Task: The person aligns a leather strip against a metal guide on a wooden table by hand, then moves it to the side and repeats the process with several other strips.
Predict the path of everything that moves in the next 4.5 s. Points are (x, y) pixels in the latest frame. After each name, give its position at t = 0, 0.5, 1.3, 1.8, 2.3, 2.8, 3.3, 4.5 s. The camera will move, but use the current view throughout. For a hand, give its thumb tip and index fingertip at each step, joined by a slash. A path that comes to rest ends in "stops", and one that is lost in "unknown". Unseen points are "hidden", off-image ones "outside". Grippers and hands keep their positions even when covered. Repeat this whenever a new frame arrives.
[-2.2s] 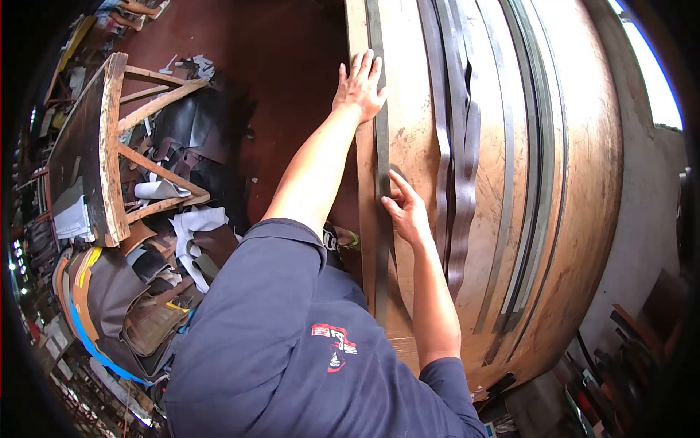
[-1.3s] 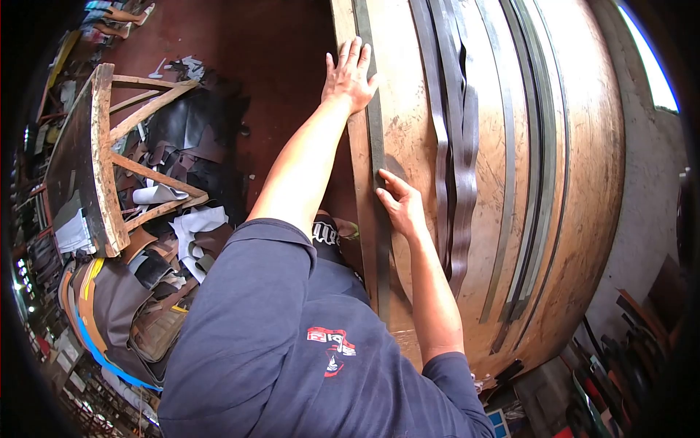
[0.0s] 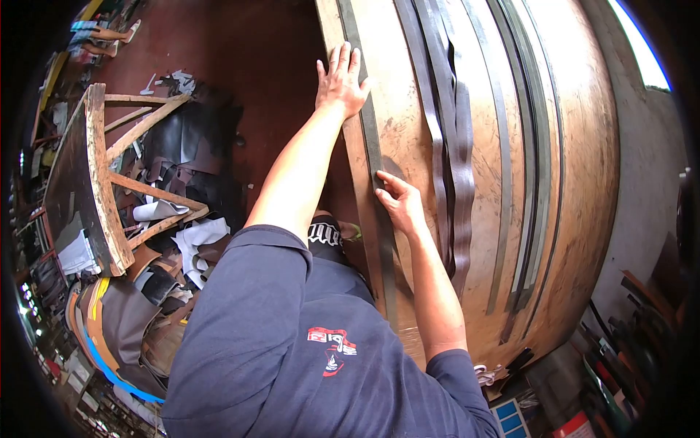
olive green leather strip: (373, 148) (371, 163) (374, 167) (377, 176) (376, 173) (376, 175) (376, 172) (372, 143)
left hand: (372, 77)/(354, 49) (374, 158)/(395, 128) (383, 123)/(365, 90) (380, 119)/(365, 88) unknown
right hand: (377, 193)/(379, 174) (379, 191)/(381, 174) (377, 200)/(388, 173) (385, 237)/(389, 211) (383, 234)/(384, 214) (383, 234)/(384, 214) (383, 233)/(384, 213) (382, 213)/(383, 194)

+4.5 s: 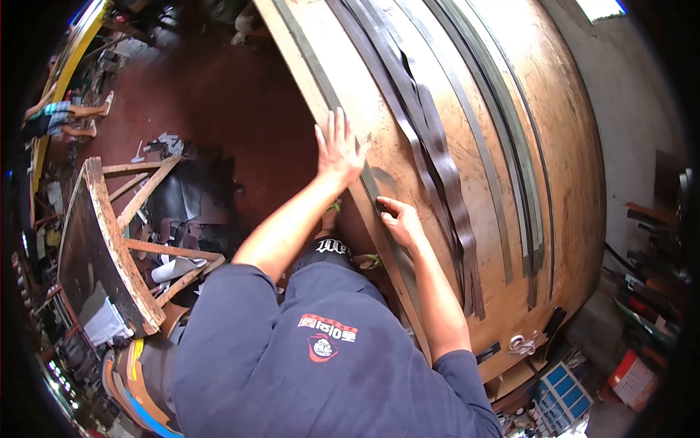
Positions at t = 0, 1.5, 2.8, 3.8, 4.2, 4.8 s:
olive green leather strip: (359, 159) (369, 183) (361, 161) (376, 199) stops
left hand: (364, 143)/(345, 114) (364, 150)/(348, 127) (365, 223)/(385, 191) (379, 184)/(360, 161) unknown
right hand: (383, 216)/(380, 200) (393, 243)/(390, 226) (395, 242)/(394, 226) (407, 276)/(405, 255) stops

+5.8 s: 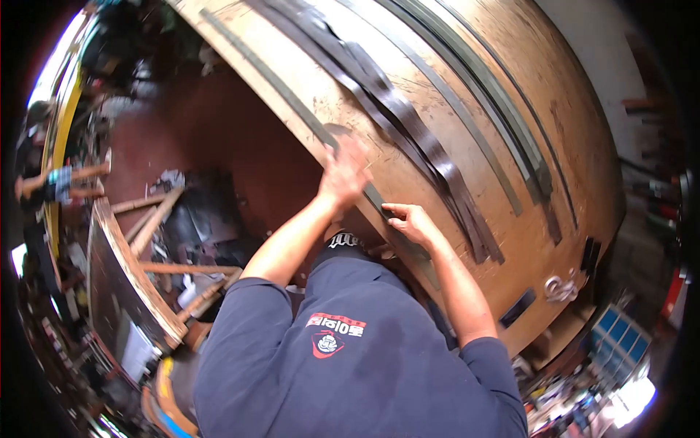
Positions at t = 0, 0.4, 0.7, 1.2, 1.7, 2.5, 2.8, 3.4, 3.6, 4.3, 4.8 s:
olive green leather strip: (326, 137) (332, 142) (340, 152) (338, 148) (341, 152) (342, 153) (340, 152) (343, 155) (345, 155) (349, 161) (352, 162)
left hand: (363, 176)/(358, 150) (333, 171)/(346, 146) (369, 205)/(383, 197) (372, 203)/(383, 197) (382, 217)/(394, 211) (385, 219)/(396, 213) (389, 222)/(398, 216) (389, 223)/(398, 218) (393, 228)/(401, 222) (402, 242)/(410, 236) (402, 241)/(409, 238)
right hand: (391, 220)/(385, 204) (394, 224)/(393, 207) (395, 225)/(399, 211) (419, 250)/(422, 242) (420, 249)/(418, 244) (420, 249)/(419, 244) (420, 248)/(420, 244) (421, 249)/(421, 245) (421, 249)/(421, 244) (422, 249)/(423, 244) (421, 251)/(429, 247)

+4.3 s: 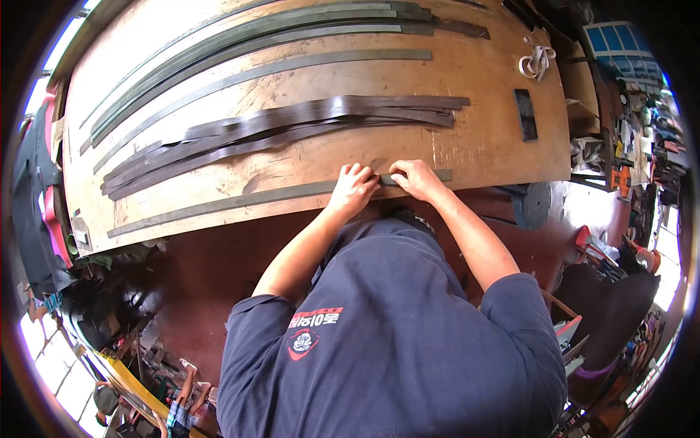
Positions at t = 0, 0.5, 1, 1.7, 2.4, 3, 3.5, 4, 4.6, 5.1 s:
olive green leather strip: (278, 194) (280, 193) (280, 193) (282, 192) (284, 193) (292, 192) (306, 191) (308, 191) (312, 192) (272, 202)
left hand: (377, 188)/(378, 178) (377, 188)/(378, 180) (377, 188)/(378, 179) (380, 187)/(380, 175) (386, 187)/(386, 179) (395, 186)/(395, 177) (397, 187)/(398, 177) (400, 185)/(401, 175) (410, 184)/(410, 175) (415, 195)/(412, 174)
right hand: (395, 175)/(393, 170) (397, 177)/(399, 167) (412, 178)/(412, 171) (411, 176)/(411, 172) (410, 176)/(412, 172) (411, 176)/(412, 173) (448, 161)/(449, 158) (447, 179)/(446, 173) (437, 193)/(433, 181) (420, 202)/(417, 176)

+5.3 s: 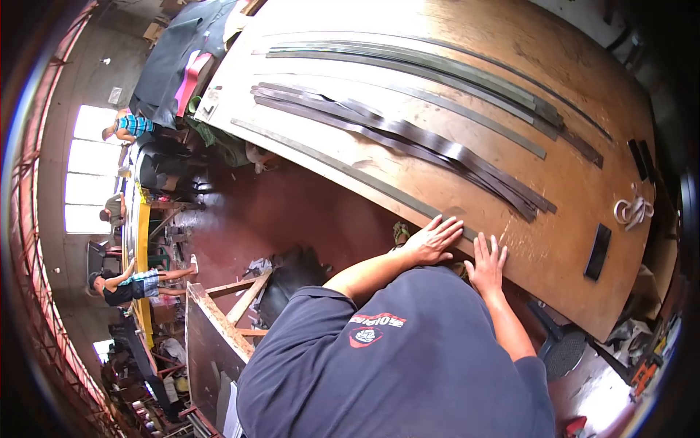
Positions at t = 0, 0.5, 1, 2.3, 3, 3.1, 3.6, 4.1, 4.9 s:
olive green leather strip: (352, 172) (363, 176) (365, 183) (386, 169) (383, 181) (388, 178) (415, 153) (412, 82) (412, 82)
olive green leather strip: (407, 91) (407, 91) (407, 91) (407, 91) (407, 91) (407, 91) (407, 91) (407, 91) (389, 93)
left hand: (450, 257)/(458, 228) (306, 161)/(297, 143) (244, 121)/(234, 119) (337, 190)/(335, 159) (365, 199)/(368, 182) (341, 175)/(345, 168) (229, 98)/(228, 89) (274, 75)/(266, 60) (360, 112)/(365, 111)
right hand: (467, 264)/(478, 239) (461, 252)/(479, 239) (457, 259)/(484, 242) (464, 256)/(492, 247) (463, 257)/(461, 247) (485, 261)/(486, 246) (589, 224)/(606, 195) (530, 138)/(547, 116) (453, 114)/(454, 107)

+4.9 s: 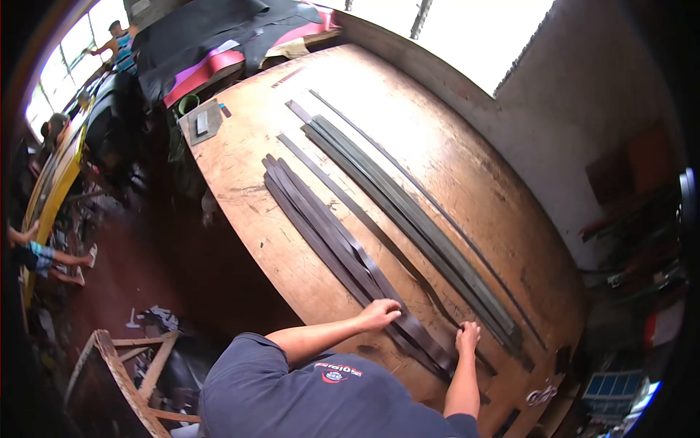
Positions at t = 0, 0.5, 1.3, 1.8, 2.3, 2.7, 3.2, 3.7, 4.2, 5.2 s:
olive green leather strip: (388, 243) (415, 292) (367, 355) (364, 355) (364, 355) (361, 348) (344, 336) (334, 339) stops
bundle of dark brown leather strips: (355, 266) (355, 266) (355, 266) (355, 266) (355, 266) (355, 266) (355, 266) (355, 266) (362, 274) (390, 309)
left hand: (399, 312)/(399, 307) (348, 203)/(350, 204) (298, 278)/(285, 259) (289, 336)/(272, 322) (289, 368)/(273, 356) (334, 330)/(326, 309) (316, 310)/(302, 283) (313, 273)/(312, 253) (335, 276)/(339, 265) (334, 275)/(339, 266)
right hand: (460, 330)/(462, 325) (500, 408)/(510, 403) (467, 395)/(480, 390) (472, 326)/(486, 318) (465, 328)/(478, 318) (417, 393)/(426, 382) (402, 400)/(403, 394) (396, 375)/(403, 368) (397, 341)/(402, 334) (434, 373)/(436, 368)

